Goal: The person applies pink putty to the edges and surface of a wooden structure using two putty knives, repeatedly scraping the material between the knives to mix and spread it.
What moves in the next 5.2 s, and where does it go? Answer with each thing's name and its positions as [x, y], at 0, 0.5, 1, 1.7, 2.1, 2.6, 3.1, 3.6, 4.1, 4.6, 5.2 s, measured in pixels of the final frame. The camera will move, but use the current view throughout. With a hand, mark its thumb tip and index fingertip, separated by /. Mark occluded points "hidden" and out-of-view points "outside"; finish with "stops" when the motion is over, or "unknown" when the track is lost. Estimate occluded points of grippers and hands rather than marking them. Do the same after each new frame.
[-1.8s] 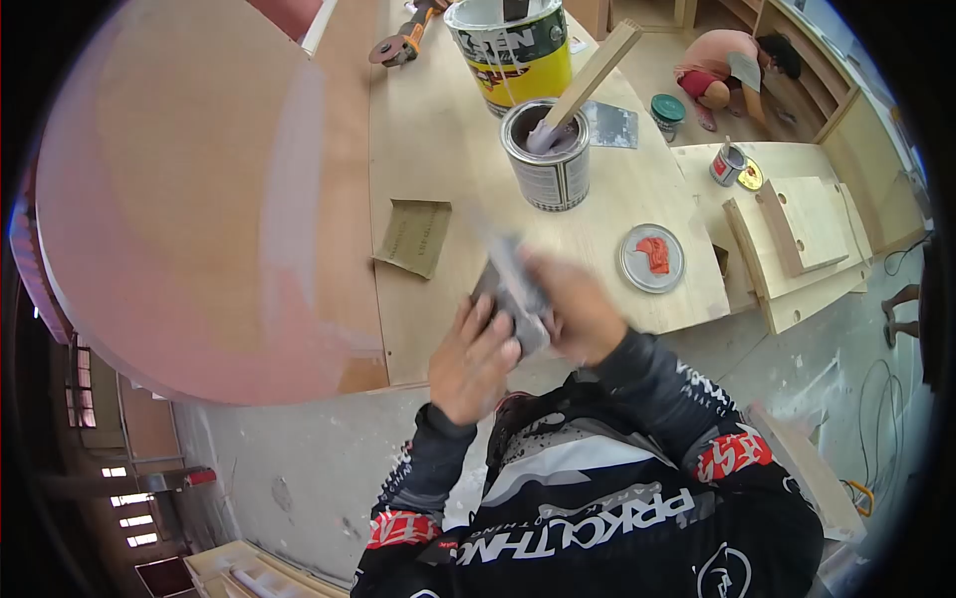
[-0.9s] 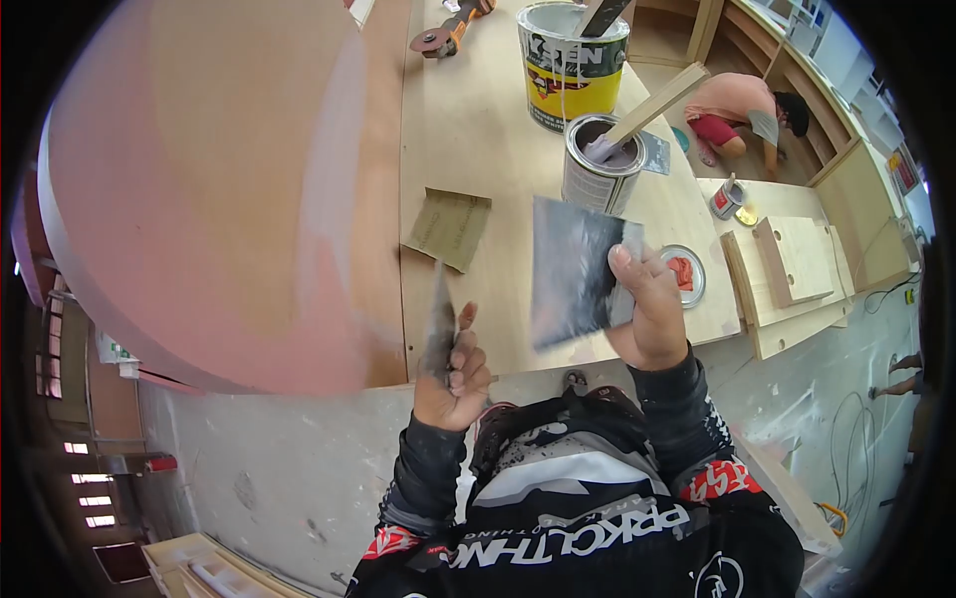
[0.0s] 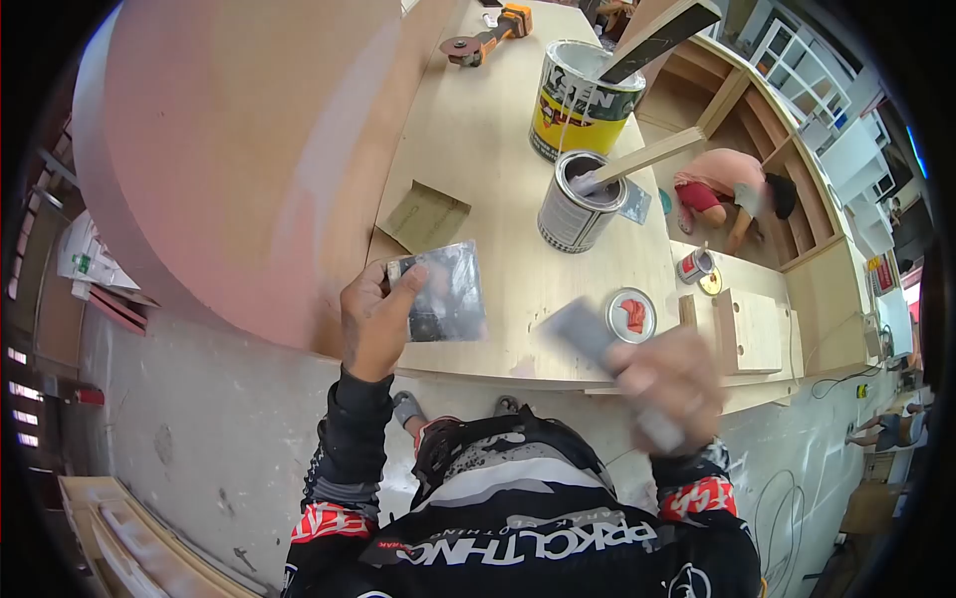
wide metal putty knife: [441, 293] [453, 321] [494, 330] [605, 190] [585, 165] [598, 171] [568, 262] [552, 259] [569, 308] [574, 315] [497, 359]
wide metal putty knife: [595, 344] [672, 239] [645, 219] [765, 189] [682, 245] [654, 244] [728, 285] [679, 330] [671, 327] [658, 309] [562, 411]
light wooden stir stick: [641, 158] [641, 158] [622, 147] [727, 99] [668, 160] [646, 162] stops
left hand: [417, 271]/[418, 273] [407, 310]/[430, 289] [463, 321]/[479, 310] [565, 160]/[578, 164] [579, 161]/[580, 163] [566, 201]/[610, 160] [553, 262]/[563, 242] [523, 235]/[538, 230] [545, 286]/[559, 284] [554, 291]/[568, 289] [479, 330]/[513, 334]
right hand: [617, 374]/[610, 364] [682, 190]/[672, 186] [622, 151]/[625, 143] [763, 93]/[747, 75] [677, 175]/[682, 147] [679, 246]/[665, 238] [738, 321]/[740, 275] [694, 359]/[676, 329] [690, 360]/[670, 329] [678, 354]/[660, 323] [552, 463]/[539, 421]

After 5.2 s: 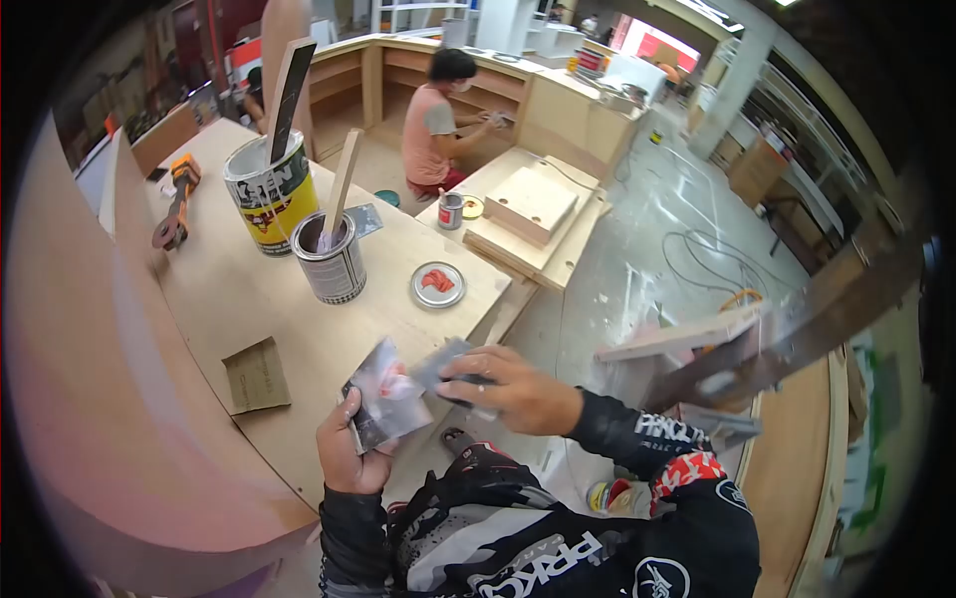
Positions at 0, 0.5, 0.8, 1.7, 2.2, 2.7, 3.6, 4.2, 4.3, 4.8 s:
wide metal putty knife: [384, 396] [423, 498] [444, 558] outside outside outside outside outside outside outside
wide metal putty knife: [451, 372] [488, 512] [519, 584] outside outside outside outside outside outside hidden
left hand: [352, 393]/[374, 373] [392, 506]/[409, 481] [422, 544]/[438, 532] outside outside outside outside outside outside unknown
right hand: [490, 405]/[447, 393] [512, 527]/[501, 498] [527, 593]/[525, 583] outside outside outside outside unknown

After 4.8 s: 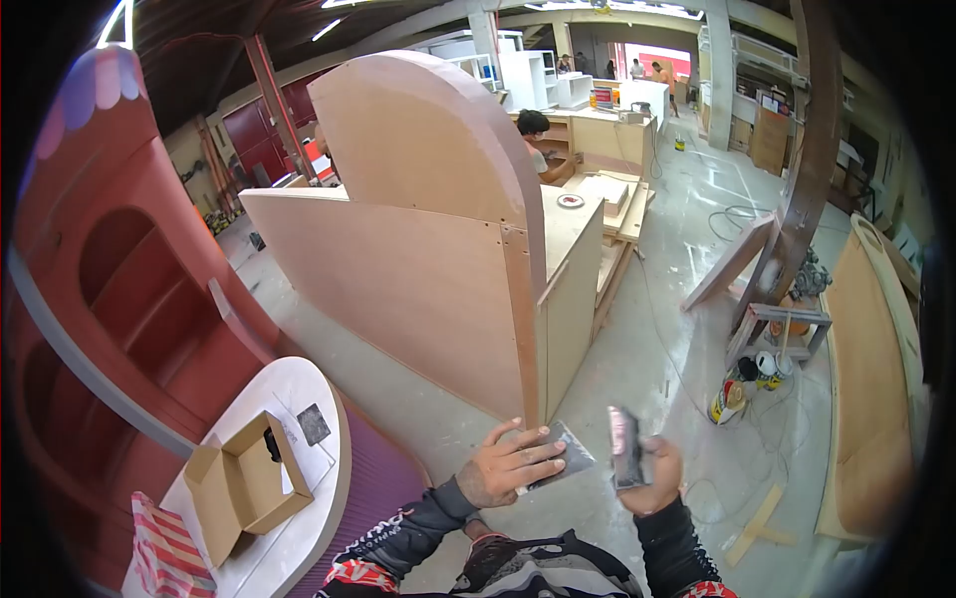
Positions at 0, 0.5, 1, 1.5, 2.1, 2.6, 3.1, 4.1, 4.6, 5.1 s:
wide metal putty knife: [556, 456] [491, 439] [503, 442] [514, 420] [516, 451] [510, 451] [505, 416] [490, 382] [420, 351] [390, 266]
wide metal putty knife: [626, 447] [572, 440] [549, 432] [579, 446] [558, 437] [550, 434] [589, 436] [554, 431] [426, 315] [448, 243]
left hand: [537, 474]/[561, 459] [472, 432]/[488, 421] [488, 432]/[500, 425] [506, 447]/[515, 420] [494, 437]/[517, 433] [492, 436]/[507, 430] [481, 427]/[497, 406] [472, 423]/[478, 396] [403, 342]/[419, 337] [372, 256]/[386, 255]
right hand: [646, 442]/[621, 422] [603, 450]/[563, 438] [583, 455]/[543, 444] [603, 454]/[592, 434] [587, 474]/[550, 463] [582, 466]/[544, 459] [603, 457]/[583, 430] [557, 458]/[550, 427] [452, 347]/[422, 310] [470, 259]/[440, 250]

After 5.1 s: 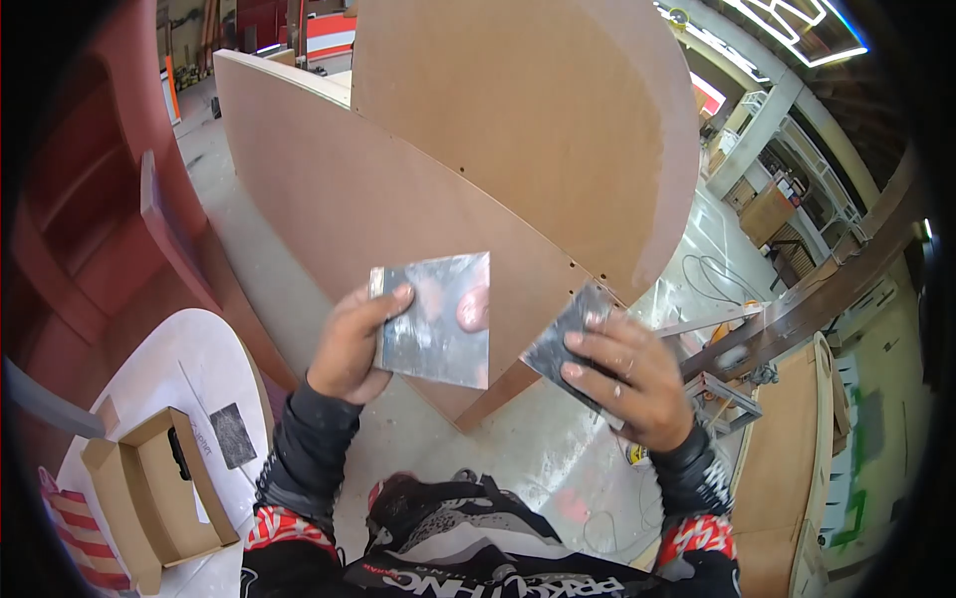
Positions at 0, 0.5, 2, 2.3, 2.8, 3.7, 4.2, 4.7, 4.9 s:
wide metal putty knife: [435, 318] [386, 200] [380, 159] [359, 100] [341, 132] [396, 162] [333, 108] [291, 91] [335, 131]
wide metal putty knife: [575, 344] [557, 33] outside [354, 42] outside outside [420, 115] outside outside
left hand: [403, 289]/[427, 284] [350, 179]/[376, 173] [360, 148]/[386, 141] [334, 93]/[358, 86] [315, 129]/[335, 122] [375, 149]/[399, 146] [309, 99]/[335, 91] [266, 86]/[285, 77] [311, 124]/[329, 118]
right hand: [600, 390]/[565, 362] [587, 72]/[549, 42] outside [386, 62]/[339, 33] outside outside [438, 156]/[401, 109] outside outside

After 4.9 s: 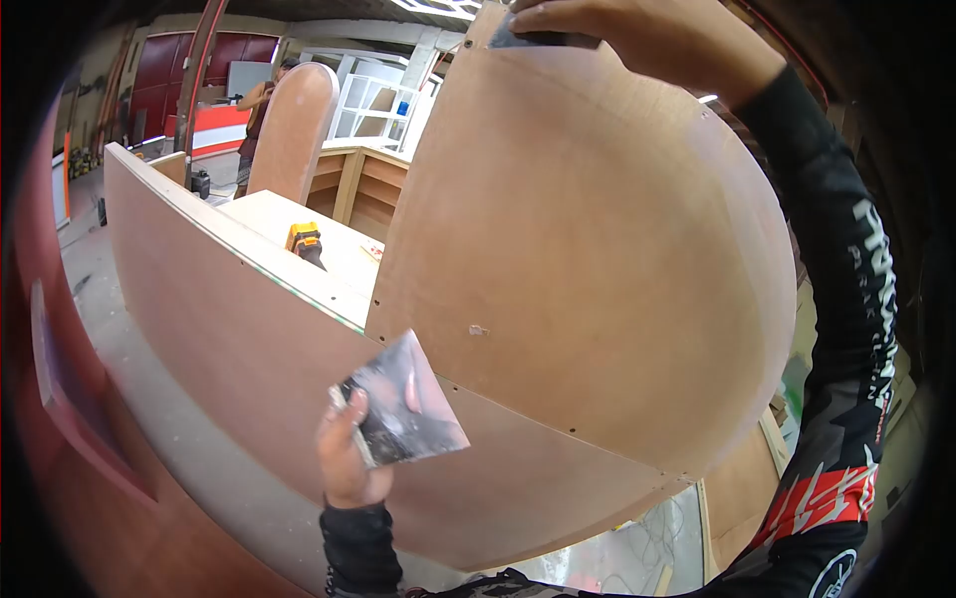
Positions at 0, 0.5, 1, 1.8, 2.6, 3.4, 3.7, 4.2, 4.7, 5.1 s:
wide metal putty knife: [400, 404] [430, 411] [500, 401] [561, 403] [454, 424] [506, 410] [513, 411] [545, 413] [464, 394] [490, 420]
wide metal putty knife: [535, 30] [535, 35] [679, 108] [761, 304] [502, 46] [695, 135] [744, 176] [717, 350] [647, 163] [550, 59]
left hand: [352, 393]/[369, 372] [390, 401]/[406, 383] [458, 391]/[476, 368] [525, 387]/[549, 374] [417, 419]/[434, 403] [467, 400]/[486, 384] [482, 401]/[503, 385] [501, 399]/[526, 384] [420, 386]/[440, 365] [452, 414]/[469, 398]
right hand: [588, 24]/[523, 25] [596, 16]/[525, 24] [729, 133]/[678, 111] [761, 349]/[761, 312] [538, 31]/[498, 39] [725, 161]/[685, 152] [768, 218]/[740, 195] [719, 427]/[729, 378] [687, 209]/[649, 164] [588, 52]/[560, 50]

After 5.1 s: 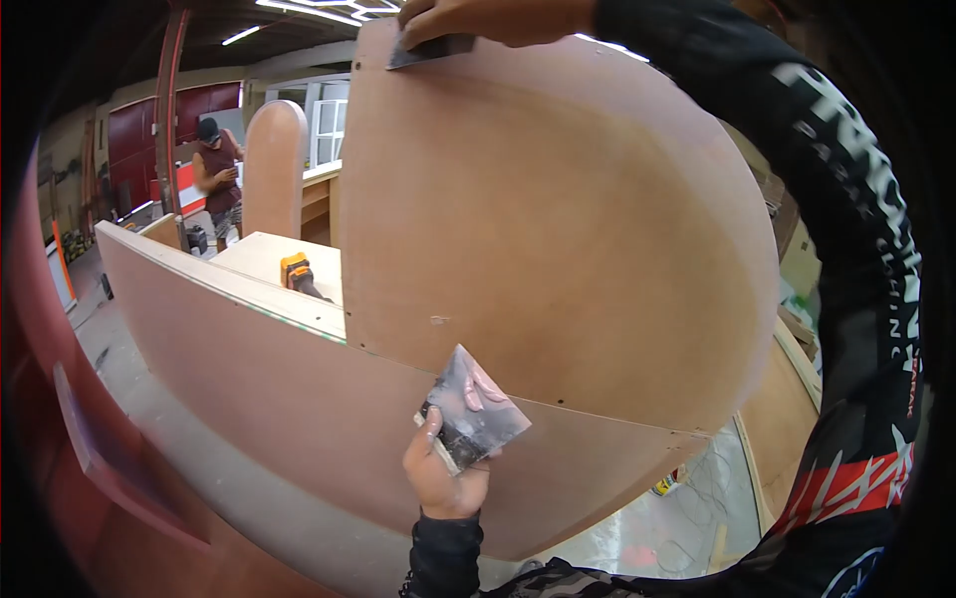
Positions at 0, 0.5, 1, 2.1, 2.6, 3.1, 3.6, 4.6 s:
wide metal putty knife: [471, 410] [535, 388] [507, 399] [489, 383] [335, 399] [412, 412] [475, 398] [606, 429]
wide metal putty knife: [426, 48] [724, 151] [595, 385] [799, 151] [435, 96] [503, 56] [720, 231] [748, 406]
left hand: [432, 409]/[447, 391] [496, 380]/[514, 362] [441, 393]/[477, 369] [451, 373]/[468, 355] [295, 414]/[312, 381] [372, 414]/[388, 397] [436, 393]/[454, 379] [597, 451]/[604, 424]
right hand: [459, 28]/[434, 36] [760, 180]/[717, 152] [645, 438]/[602, 417] [783, 167]/[754, 129] [481, 137]/[430, 120] [528, 85]/[496, 66] [735, 268]/[722, 221] [747, 440]/[753, 392]

